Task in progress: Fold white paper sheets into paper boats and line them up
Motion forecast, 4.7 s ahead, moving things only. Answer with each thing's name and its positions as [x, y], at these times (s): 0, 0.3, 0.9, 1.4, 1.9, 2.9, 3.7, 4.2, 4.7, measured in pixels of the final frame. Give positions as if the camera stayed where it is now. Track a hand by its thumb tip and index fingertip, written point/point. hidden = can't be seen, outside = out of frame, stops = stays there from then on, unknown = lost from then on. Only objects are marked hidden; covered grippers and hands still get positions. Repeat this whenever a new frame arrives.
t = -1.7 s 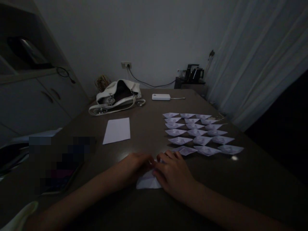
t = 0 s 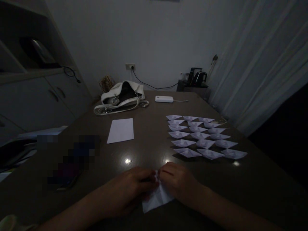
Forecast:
left hand: [147, 194]/[162, 193] [148, 195]/[164, 190] [145, 194]/[160, 190] [147, 191]/[157, 188] [148, 192]/[160, 188] [150, 193]/[157, 190] [151, 194]/[159, 192] [152, 194]/[160, 191] [149, 196]/[153, 197]
right hand: [161, 177]/[160, 182] [163, 177]/[160, 180] [164, 187]/[162, 190] [163, 190]/[160, 190] [163, 191]/[159, 189] [163, 190]/[160, 191] [167, 196]/[158, 192] [167, 195]/[157, 196] [164, 171]/[164, 174]

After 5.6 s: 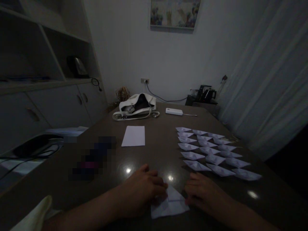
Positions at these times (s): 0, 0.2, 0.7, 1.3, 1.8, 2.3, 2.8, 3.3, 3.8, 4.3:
partly folded white paper: [169, 201] [169, 202] [167, 185] [167, 182] [167, 183] [169, 182] [170, 182] [167, 183] stops
left hand: [158, 201]/[163, 202] [155, 204]/[165, 200] [162, 200]/[169, 181] [161, 188]/[170, 184] [163, 178]/[167, 180] [163, 179]/[169, 176] [163, 178]/[170, 176] [159, 177]/[169, 176] [162, 182]/[169, 184] [158, 192]/[158, 197]
right hand: [186, 198]/[190, 201] [186, 201]/[182, 198] [175, 197]/[164, 180] [172, 187]/[169, 185] [169, 176]/[167, 177] [179, 180]/[170, 175] [178, 174]/[174, 171] [174, 175]/[169, 176] [173, 188]/[170, 188] [182, 190]/[175, 192]

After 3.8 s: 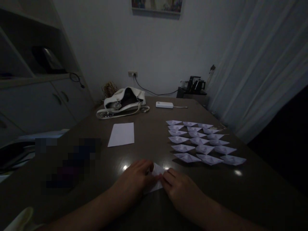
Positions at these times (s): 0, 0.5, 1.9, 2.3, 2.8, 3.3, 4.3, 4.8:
partly folded white paper: [156, 178] [158, 177] [156, 178] [156, 177] [160, 182] [158, 174] [157, 172] [158, 170]
left hand: [153, 180]/[160, 180] [148, 190]/[149, 195] [146, 178]/[142, 183] [150, 182]/[151, 172] [146, 188]/[156, 186] [151, 178]/[155, 171] [151, 178]/[154, 174] [149, 170]/[152, 172]
right hand: [164, 183]/[161, 184] [173, 184]/[167, 187] [164, 176]/[164, 173] [163, 178]/[160, 169] [169, 179]/[166, 185] [166, 176]/[160, 169] [163, 181]/[161, 178] [164, 169]/[167, 171]

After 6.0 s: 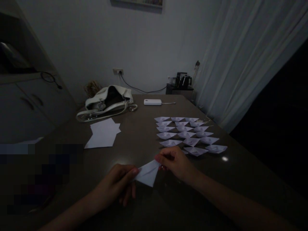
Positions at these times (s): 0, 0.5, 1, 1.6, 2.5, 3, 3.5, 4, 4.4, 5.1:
partly folded white paper: [148, 173] [141, 193] [142, 188] [143, 172] [146, 170] [149, 174] [143, 182] [144, 187] [145, 194] [147, 170]
left hand: [144, 168]/[137, 187] [148, 184]/[144, 202] [145, 174]/[151, 194] [146, 178]/[149, 161] [144, 179]/[150, 162] [141, 187]/[148, 168] [137, 180]/[146, 170] [140, 181]/[141, 175] [143, 190]/[139, 183] [137, 175]/[147, 170]
right hand: [153, 156]/[158, 167] [147, 175]/[150, 179] [150, 164]/[153, 174] [144, 175]/[149, 176] [146, 179]/[143, 174] [148, 178]/[142, 173] [146, 173]/[145, 170] [148, 176]/[141, 174] [149, 181]/[136, 182] [152, 164]/[149, 167]

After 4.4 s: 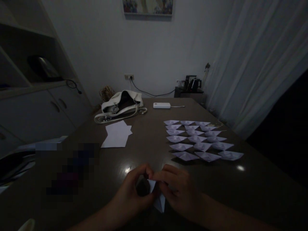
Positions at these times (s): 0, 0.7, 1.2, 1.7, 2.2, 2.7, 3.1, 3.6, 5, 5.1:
partly folded white paper: [157, 194] [159, 171] [155, 184] [156, 187] [152, 194] [150, 186] [160, 187] [165, 179] [155, 189] [157, 193]
left hand: [155, 190]/[151, 184] [150, 175]/[160, 171] [154, 181]/[148, 175] [160, 185]/[153, 183] [152, 186]/[148, 191] [147, 190]/[144, 195] [156, 188]/[153, 189] [159, 193]/[159, 177] [161, 186]/[150, 184] [162, 192]/[152, 187]
right hand: [161, 182]/[149, 181] [164, 165]/[161, 169] [157, 182]/[155, 184] [159, 183]/[155, 178] [156, 189]/[152, 194] [154, 194]/[148, 196] [153, 187]/[156, 182] [170, 157]/[171, 166] [152, 180]/[155, 181] [151, 184]/[156, 186]

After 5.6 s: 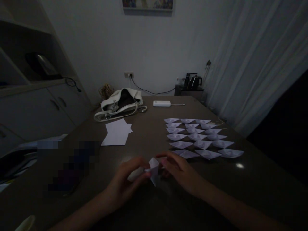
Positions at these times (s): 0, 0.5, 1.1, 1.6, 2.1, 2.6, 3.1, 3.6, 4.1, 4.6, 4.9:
partly folded white paper: [154, 170] [160, 180] [152, 181] [158, 180] [160, 178] [160, 171] [160, 184] [157, 182] [158, 182] [156, 178] [154, 188]
left hand: [151, 172]/[151, 174] [160, 199]/[161, 196] [155, 169]/[151, 165] [160, 172]/[153, 179] [160, 173]/[152, 183] [157, 168]/[150, 185] [156, 174]/[149, 190] [161, 177]/[158, 192] [157, 176]/[147, 196] [155, 171]/[146, 191] [157, 174]/[152, 195]
right hand: [160, 160]/[155, 159] [153, 174]/[157, 168] [152, 179]/[153, 172] [155, 171]/[155, 169] [155, 170]/[159, 169] [158, 163]/[161, 164] [156, 179]/[160, 178] [155, 177]/[161, 183] [155, 181]/[162, 184] [155, 175]/[160, 189] [153, 185]/[162, 197]

